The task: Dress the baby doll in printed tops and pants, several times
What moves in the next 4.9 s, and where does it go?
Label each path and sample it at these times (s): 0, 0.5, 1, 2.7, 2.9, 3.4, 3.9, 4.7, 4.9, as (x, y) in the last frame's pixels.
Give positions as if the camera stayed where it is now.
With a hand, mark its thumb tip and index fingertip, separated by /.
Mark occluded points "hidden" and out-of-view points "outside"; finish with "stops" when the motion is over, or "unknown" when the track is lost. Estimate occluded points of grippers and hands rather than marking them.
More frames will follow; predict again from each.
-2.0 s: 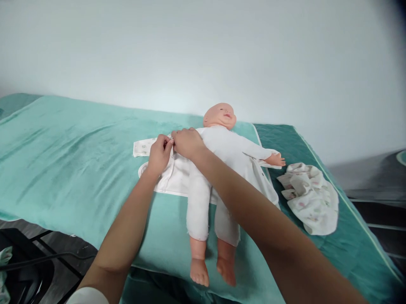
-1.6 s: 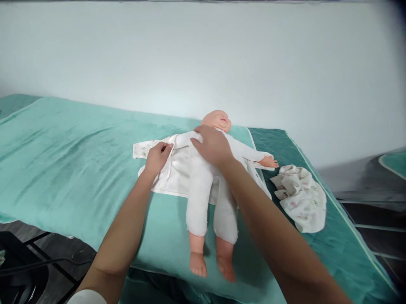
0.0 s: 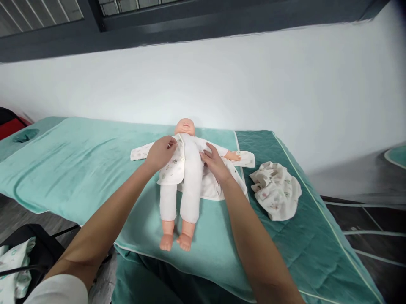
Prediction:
baby doll: (187, 164) (188, 163) (185, 172) (181, 166) stops
printed white baby top: (174, 165) (173, 168) (210, 182) (191, 161) (183, 159) (178, 159) (183, 158) (177, 159) (177, 158)
left hand: (176, 144)/(177, 145) (197, 134)/(198, 133) (216, 152)/(226, 146) (186, 131)/(188, 131) (170, 143)/(169, 142) (159, 188)/(162, 181) (160, 183)/(164, 181) (156, 165)/(159, 163) (158, 162)/(161, 162)
right hand: (200, 152)/(206, 143) (199, 153)/(204, 143) (198, 155)/(199, 143) (202, 158)/(195, 151) (199, 157)/(193, 152) (199, 166)/(199, 158) (205, 185)/(209, 185) (188, 173)/(181, 159) (182, 182)/(175, 170)

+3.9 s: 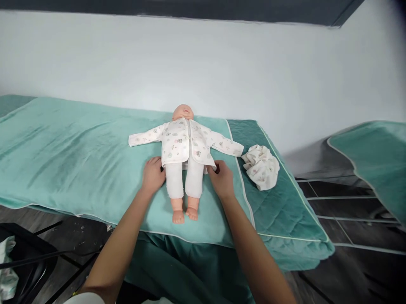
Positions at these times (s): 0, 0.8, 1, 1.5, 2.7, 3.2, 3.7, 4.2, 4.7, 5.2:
baby doll: (186, 150) (186, 150) (186, 150) (186, 150) (186, 150) (186, 150) (187, 140) (190, 131) stops
left hand: (164, 166)/(167, 165) (159, 149)/(161, 148) (160, 146)/(162, 147) (160, 142)/(162, 145) (160, 138)/(155, 151) (162, 138)/(158, 151) (173, 133)/(173, 133) (156, 131)/(161, 131) (138, 129)/(140, 126) (145, 128)/(139, 123)
right hand: (208, 165)/(210, 166) (196, 153)/(189, 140) (190, 161)/(183, 152) (186, 124)/(190, 126) (196, 143)/(192, 141) (212, 141)/(211, 151) (206, 137)/(207, 145) (221, 137)/(218, 136) (227, 132)/(228, 127) (226, 141)/(228, 138)

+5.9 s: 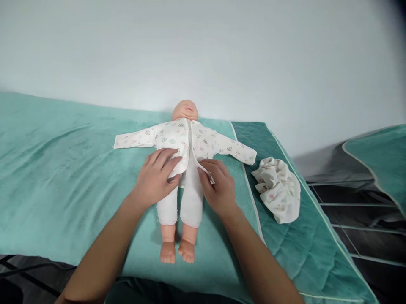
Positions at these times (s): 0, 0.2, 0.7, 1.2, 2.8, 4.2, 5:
printed white baby top: (185, 142) (185, 142) (185, 138) (222, 159) (109, 194) stops
printed white baby pants: (278, 189) (278, 189) (278, 189) (278, 189) (214, 189) (203, 183) (184, 189)
left hand: (176, 173)/(182, 159) (178, 173)/(181, 159) (165, 158)/(167, 152) (126, 151)/(121, 147) (209, 253)/(204, 212) (184, 218)/(174, 215) (158, 177)/(172, 176)
right hand: (200, 171)/(195, 167) (198, 172)/(193, 170) (208, 163)/(209, 164) (242, 166)/(241, 160) (230, 187)/(221, 189) (220, 151)/(233, 170) (201, 185)/(185, 174)

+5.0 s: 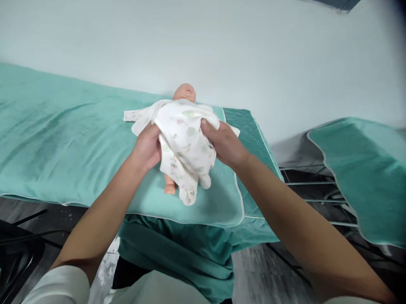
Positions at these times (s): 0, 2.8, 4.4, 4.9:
baby doll: (185, 95) (185, 121) (180, 126) (180, 126)
printed white baby pants: (185, 145) (192, 165) (192, 174) (188, 174)
left hand: (175, 118)/(182, 122) (188, 134)/(193, 131) (2, 250)/outside (2, 249)/outside
right hand: (201, 120)/(189, 124) (208, 140)/(207, 135) (181, 163)/(182, 152) (180, 161)/(180, 151)

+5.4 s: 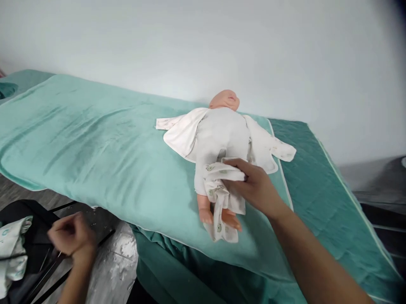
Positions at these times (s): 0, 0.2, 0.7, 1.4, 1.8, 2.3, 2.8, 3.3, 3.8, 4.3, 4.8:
printed white baby pants: (223, 193) (224, 186) (227, 178) (222, 181) (221, 181) (216, 178) (231, 208) (219, 215) (218, 215) (205, 194) (209, 192)
right hand: (223, 175)/(220, 168) (233, 163)/(232, 158) (239, 147)/(237, 150) (231, 157)/(239, 159) (219, 161)/(218, 162) (216, 169)/(216, 171) (222, 177)/(217, 176) (215, 189)/(213, 189) (215, 197)/(212, 191) (212, 181)/(212, 177) (212, 177)/(214, 173)

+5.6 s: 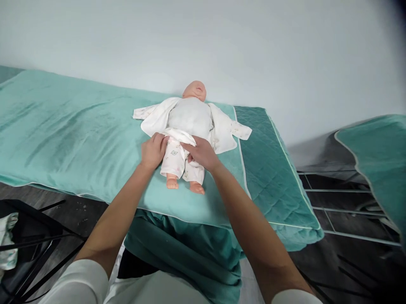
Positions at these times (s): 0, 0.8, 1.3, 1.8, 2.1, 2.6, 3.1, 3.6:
left hand: (166, 137)/(164, 141) (167, 120)/(167, 125) (182, 140)/(180, 139) (182, 145)/(181, 142) (182, 135)/(174, 136) (186, 132)/(181, 134) (181, 131)/(178, 135) (181, 130)/(175, 134)
right hand: (180, 143)/(184, 148) (201, 125)/(199, 126) (191, 138)/(185, 136) (192, 137)/(184, 133) (187, 140)/(184, 132) (189, 134)/(193, 136) (186, 135)/(187, 136) (188, 135)/(198, 142)

